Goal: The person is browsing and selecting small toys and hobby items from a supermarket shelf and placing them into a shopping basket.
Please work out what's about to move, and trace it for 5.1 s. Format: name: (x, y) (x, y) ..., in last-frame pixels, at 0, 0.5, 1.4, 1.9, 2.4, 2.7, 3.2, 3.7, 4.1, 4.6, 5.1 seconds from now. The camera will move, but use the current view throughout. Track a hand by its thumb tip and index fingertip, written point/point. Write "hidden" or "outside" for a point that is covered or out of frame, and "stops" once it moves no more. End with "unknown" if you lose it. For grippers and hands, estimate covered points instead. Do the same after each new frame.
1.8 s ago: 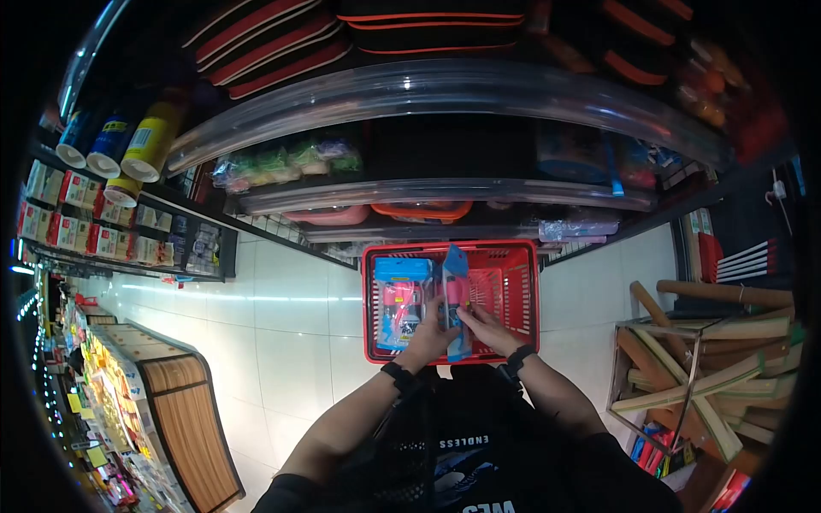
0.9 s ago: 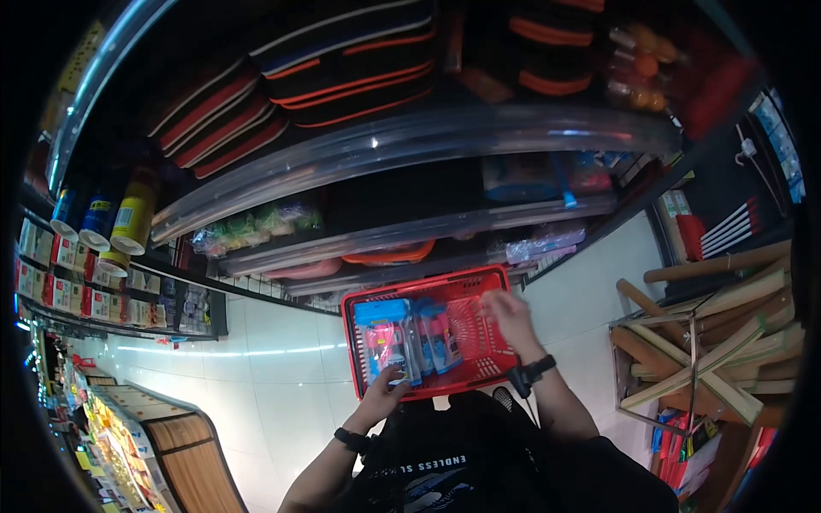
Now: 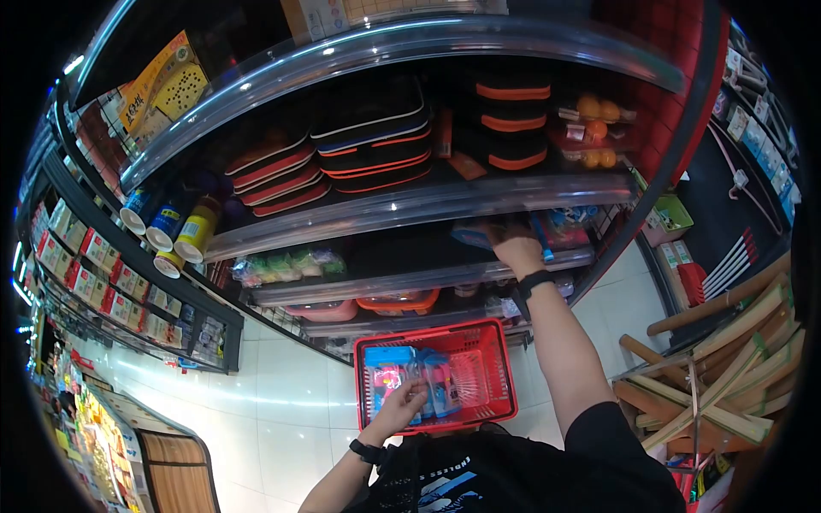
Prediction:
blue and pink jump rope pack: (481, 236) (467, 236) (420, 381) (386, 381) (392, 374) (386, 380) stops
blue and white beaded jump rope: (543, 236) (543, 236) (543, 236) (543, 236) (543, 236) (543, 236) (543, 236) (543, 236) (543, 236) (547, 233) (557, 226)
left hand: (426, 393)/(425, 380) (414, 391)/(413, 379) (420, 404)/(408, 386) (403, 415)/(388, 387) (404, 419)/(389, 395) (415, 424)/(401, 401) (485, 334)/(475, 313) (534, 213)/(524, 215) (534, 218)/(532, 220) (525, 203)/(524, 196) (551, 192)/(549, 189)
right hand: (487, 223)/(511, 218) (483, 225)/(483, 240) (477, 402)/(474, 397) (489, 401)/(486, 398) (510, 414)/(509, 412) (527, 431)/(524, 429) (607, 241)/(605, 230) (570, 197)/(573, 186) (572, 196)/(569, 189) (562, 195)/(561, 184) (570, 202)/(570, 189)

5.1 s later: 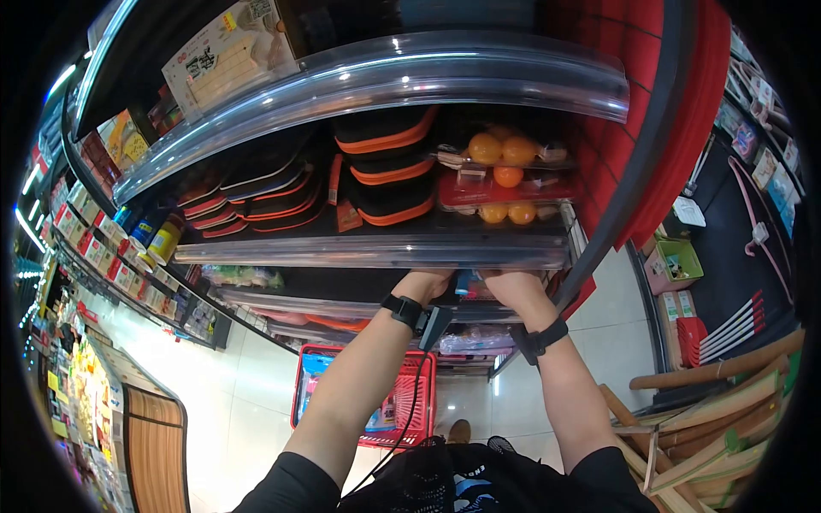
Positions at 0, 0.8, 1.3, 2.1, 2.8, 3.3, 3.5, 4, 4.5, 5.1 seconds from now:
blue and white beaded jump rope: (464, 281) (437, 308) (392, 382) (413, 394) (424, 398) (415, 393) (411, 403) (411, 403) (411, 403) hidden
bagged blue beaded jump rope: (485, 277) (485, 277) (485, 277) (485, 277) (485, 277) (485, 277) (485, 277) (485, 277) (485, 283) (384, 385)
left hand: (469, 241)/(471, 236) (432, 293)/(436, 280) (387, 382)/(387, 369) (408, 398)/(398, 385) (411, 402)/(395, 390) (405, 410)/(396, 396) (395, 405)/(389, 394) (454, 267)/(456, 268) (463, 278)/(461, 266) (375, 404)/(376, 387)
right hand: (480, 258)/(488, 241) (438, 334)/(458, 290) (390, 408)/(400, 378) (401, 408)/(405, 400) (421, 414)/(423, 412) (457, 385)/(455, 382) (484, 337)/(483, 335) (497, 263)/(514, 252) (492, 286)/(502, 270) (417, 421)/(415, 410)

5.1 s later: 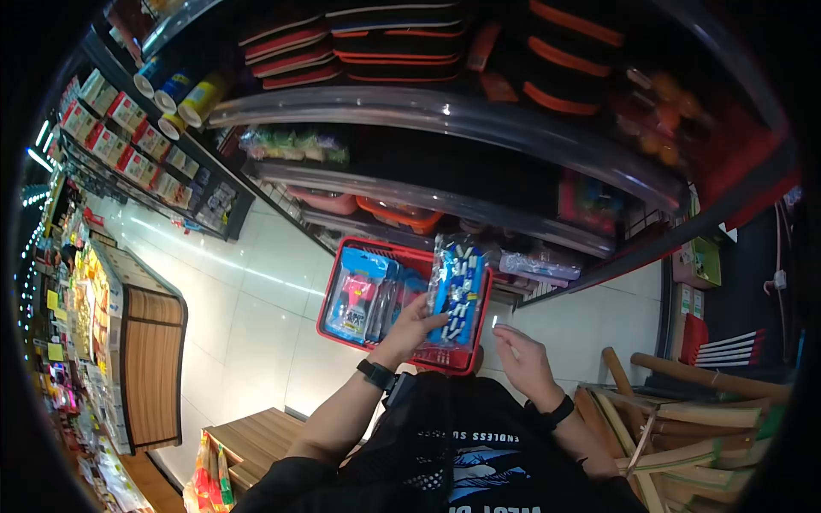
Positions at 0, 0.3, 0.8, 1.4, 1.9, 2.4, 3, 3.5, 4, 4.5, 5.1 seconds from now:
bagged blue beaded jump rope: (457, 292) (434, 314) (445, 315) (444, 312) (454, 312) (454, 312) hidden hidden hidden hidden hidden
bagged blue beaded jump rope: hidden hidden hidden hidden hidden (627, 204) (483, 283) (435, 314) (444, 315) stops
left hand: (444, 314)/(444, 294) (425, 325)/(426, 313) (440, 321)/(440, 312) (446, 325)/(436, 310) (446, 331)/(443, 321) (471, 310)/(470, 301) (478, 295)/(477, 270) (432, 321)/(429, 307) (442, 319)/(441, 304) (447, 321)/(429, 299) (439, 330)/(424, 300)
right hand: (499, 340)/(496, 328) (490, 357)/(487, 351) (514, 370)/(512, 366) (604, 262)/(607, 252) (601, 181)/(616, 174) (629, 181)/(635, 173) (515, 314)/(519, 290) (492, 361)/(489, 356) (512, 368)/(509, 366) (552, 322)/(550, 317) (593, 181)/(609, 175)

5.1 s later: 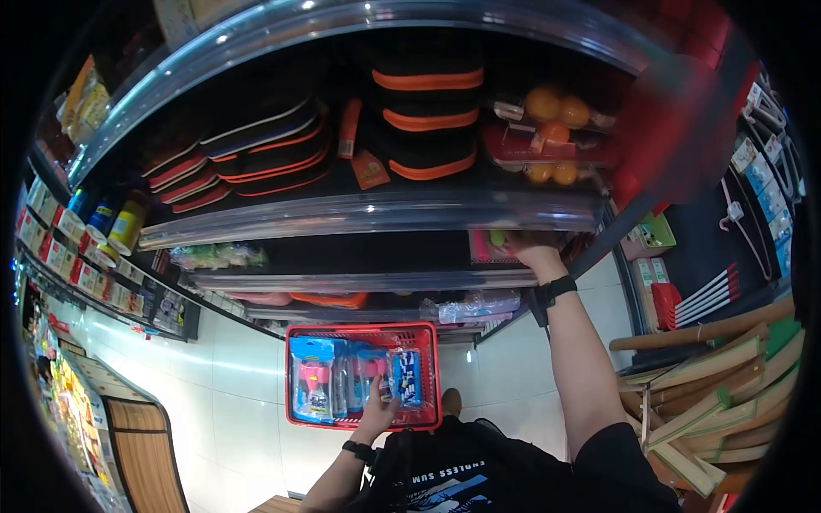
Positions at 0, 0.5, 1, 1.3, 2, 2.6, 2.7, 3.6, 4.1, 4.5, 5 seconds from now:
bagged green beaded jump rope: (504, 240) (505, 245) (426, 363) (408, 381) (407, 382) (405, 377) (407, 377) (412, 383) stops
left hand: (398, 398)/(377, 374) (395, 396)/(384, 373) (412, 371)/(420, 355) (401, 390)/(402, 372) (403, 386)/(406, 374) (406, 392)/(382, 371) (407, 391)/(387, 369) (405, 397)/(396, 386) (437, 326)/(418, 302) (458, 258)/(440, 239) (453, 242)/(436, 226)
right hand: (503, 220)/(520, 207) (514, 246)/(514, 240) (449, 389)/(454, 357) (436, 405)/(440, 387) (477, 415)/(477, 413) (520, 318)/(519, 310) (523, 290)/(524, 279) (494, 235)/(509, 219) (499, 247)/(509, 225) (501, 246)/(510, 230) (497, 240)/(508, 221)

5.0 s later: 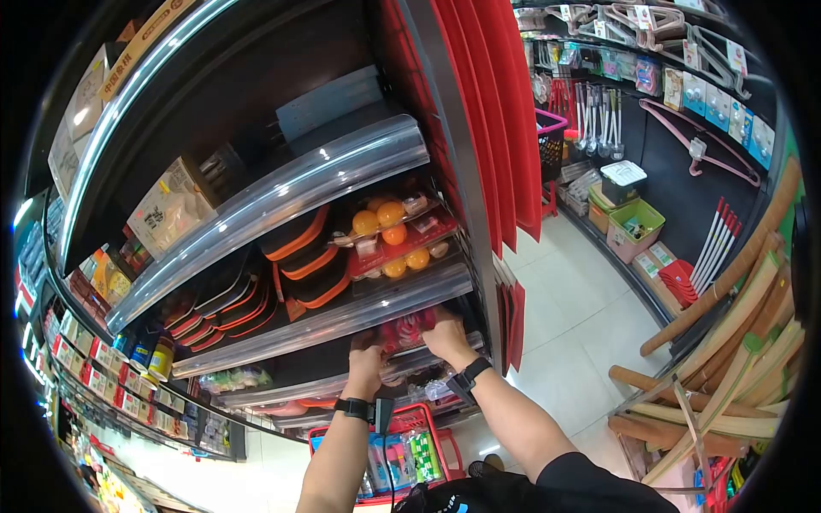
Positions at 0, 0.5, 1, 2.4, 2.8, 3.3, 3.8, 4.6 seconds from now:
pink jump rope blister packs: (407, 331) (385, 396) (379, 458) (416, 454) (406, 456) stops
left hand: (383, 335)/(372, 326) (370, 414)/(366, 394) (367, 472)/(362, 455) (418, 470)/(404, 455) (407, 471)/(398, 459) (349, 486)/(319, 472) (359, 492)/(332, 477) (328, 492)/(320, 473)
right hand: (421, 321)/(428, 302) (410, 421)/(422, 387) (432, 470)/(434, 462) (476, 477)/(478, 475) (464, 483)/(466, 481) (442, 481)/(446, 478) (446, 467)/(449, 465) (330, 486)/(337, 481)

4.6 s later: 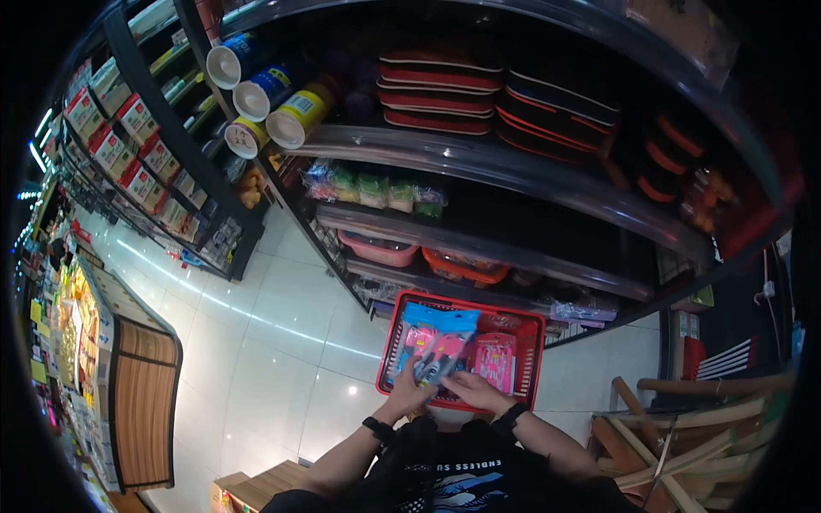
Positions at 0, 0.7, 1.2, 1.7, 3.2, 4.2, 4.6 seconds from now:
blue and pink jump rope pack: (439, 346) (507, 239) (476, 216) (473, 223) stops
blue and pink jump rope pack: hidden (426, 349) (426, 349) (426, 349) (428, 354) (489, 214) (491, 229)
left hand: (440, 389)/(424, 358) (430, 387)/(418, 348) (424, 397)/(413, 366) (431, 399)/(425, 375) (399, 384)/(397, 370) (408, 388)/(404, 370) (404, 383)/(398, 366)
right hand: (440, 381)/(439, 374) (520, 232)/(512, 224) (483, 201)/(494, 182) (482, 213)/(495, 191) (431, 365)/(443, 364) (514, 184)/(518, 182) (497, 192)/(509, 178)

